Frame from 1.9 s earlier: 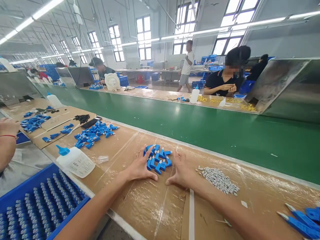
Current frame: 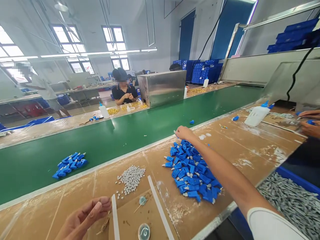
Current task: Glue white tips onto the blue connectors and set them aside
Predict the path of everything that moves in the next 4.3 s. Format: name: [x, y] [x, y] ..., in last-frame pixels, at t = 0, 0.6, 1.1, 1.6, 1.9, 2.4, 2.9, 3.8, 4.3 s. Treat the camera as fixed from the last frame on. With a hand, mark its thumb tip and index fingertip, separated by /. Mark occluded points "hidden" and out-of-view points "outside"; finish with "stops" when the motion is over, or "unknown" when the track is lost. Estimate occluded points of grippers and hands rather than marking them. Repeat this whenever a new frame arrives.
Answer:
blue connector with white tip: hidden [132, 226] outside outside outside outside outside outside outside
thin wooden glue stick: [139, 207] hidden hidden [155, 228] [154, 229] [153, 230] [145, 233] [140, 239] [149, 233]
left hand: [103, 204]/[109, 200] [134, 226]/[140, 214] [117, 236]/[126, 226] [119, 239]/[128, 230] [120, 239]/[128, 230] outside/[128, 237] outside outside outside
right hand: [171, 132]/[173, 130] [148, 213]/[150, 204] [145, 233]/[147, 233] [151, 227]/[150, 226] [149, 231]/[152, 235] [152, 230]/[153, 234] [147, 230]/[147, 231] outside [150, 232]/[148, 235]

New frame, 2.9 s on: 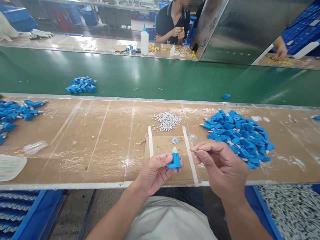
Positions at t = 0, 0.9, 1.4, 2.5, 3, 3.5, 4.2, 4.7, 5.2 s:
blue connector with white tip: [174, 161] [174, 162] [167, 160] hidden hidden [172, 145] [178, 140] [175, 142] [173, 144]
thin wooden glue stick: [189, 153] [182, 155] [186, 155] hidden hidden hidden hidden hidden hidden
tiny white plastic tip: hidden hidden hidden hidden hidden hidden [186, 134] [179, 136] [178, 139]
left hand: [173, 157]/[180, 159] [174, 158]/[179, 162] [165, 156]/[169, 159] [141, 159]/[145, 156] unknown
right hand: [200, 152]/[199, 152] [190, 157]/[186, 158] [192, 155]/[190, 155] [151, 128]/[151, 133] unknown

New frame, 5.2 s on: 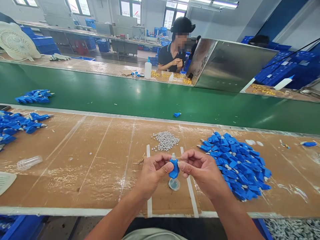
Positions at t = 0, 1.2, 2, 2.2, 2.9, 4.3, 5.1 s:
blue connector with white tip: [174, 167] [178, 177] [174, 179] [174, 179] [172, 180] [107, 132] [107, 132]
blue connector with white tip: [177, 115] [177, 115] [177, 115] [177, 115] [177, 115] [149, 101] [153, 166]
tiny white plastic tip: [178, 162] [179, 171] [176, 172] [176, 172] [175, 174] hidden hidden
left hand: [175, 165]/[176, 163] [177, 173]/[183, 176] [174, 172]/[180, 176] [174, 173]/[178, 177] [172, 175]/[176, 178] [152, 99]/[151, 100] [152, 163]/[155, 165]
right hand: [179, 165]/[178, 160] [185, 169]/[173, 163] [180, 177]/[172, 166] [179, 178]/[172, 167] [177, 181]/[172, 170] [217, 183]/[210, 180] [179, 177]/[178, 179]

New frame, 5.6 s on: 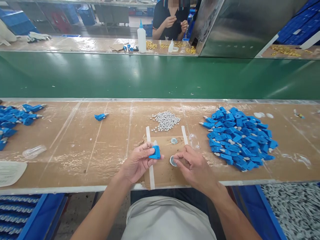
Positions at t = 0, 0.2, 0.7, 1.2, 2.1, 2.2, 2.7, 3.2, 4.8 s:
blue connector with white tip: [155, 152] [155, 151] [165, 157] [170, 163] [167, 164] [166, 165] [164, 166] [162, 166] hidden
thin wooden glue stick: [175, 158] [174, 159] [187, 152] [180, 154] [175, 159] [175, 157] [193, 155] [178, 159] hidden
left hand: [154, 151]/[155, 146] [155, 150]/[156, 146] [165, 156]/[170, 152] [171, 160]/[177, 158] [169, 161]/[175, 160] [168, 161]/[175, 160] [165, 163]/[172, 159] [163, 162]/[168, 156] unknown
right hand: [176, 159]/[173, 161] [178, 160]/[175, 163] [194, 149]/[192, 149] [188, 153]/[186, 152] [182, 160]/[177, 163] [184, 159]/[180, 160] [201, 154]/[200, 154] [180, 158]/[178, 159] [145, 122]/[148, 126]

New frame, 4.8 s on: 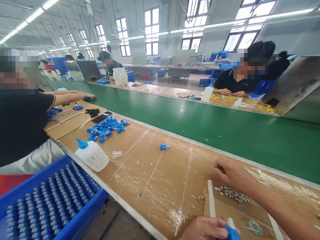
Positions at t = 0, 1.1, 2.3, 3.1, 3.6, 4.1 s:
right hand: [218, 169]/[220, 174] outside outside outside outside outside

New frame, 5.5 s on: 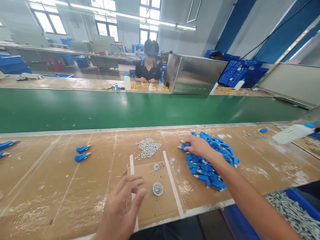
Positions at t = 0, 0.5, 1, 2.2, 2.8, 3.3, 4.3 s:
blue connector with white tip: [185, 145] [170, 161] [135, 181] [151, 196] [155, 199] [155, 198] [146, 196]
thin wooden glue stick: [153, 171] [159, 178] [164, 184] [168, 180] [158, 188] [157, 188] [162, 187]
left hand: [142, 191]/[144, 183] [167, 190]/[164, 165] [140, 178]/[143, 175] [148, 192]/[157, 192] [154, 193]/[162, 193] [152, 193]/[160, 193] [145, 194]/[152, 190]
right hand: [186, 147]/[185, 145] [171, 161]/[170, 156] [164, 183]/[163, 179] [172, 176]/[172, 173] [165, 184]/[164, 184] [163, 185]/[162, 184] [166, 185]/[164, 182]

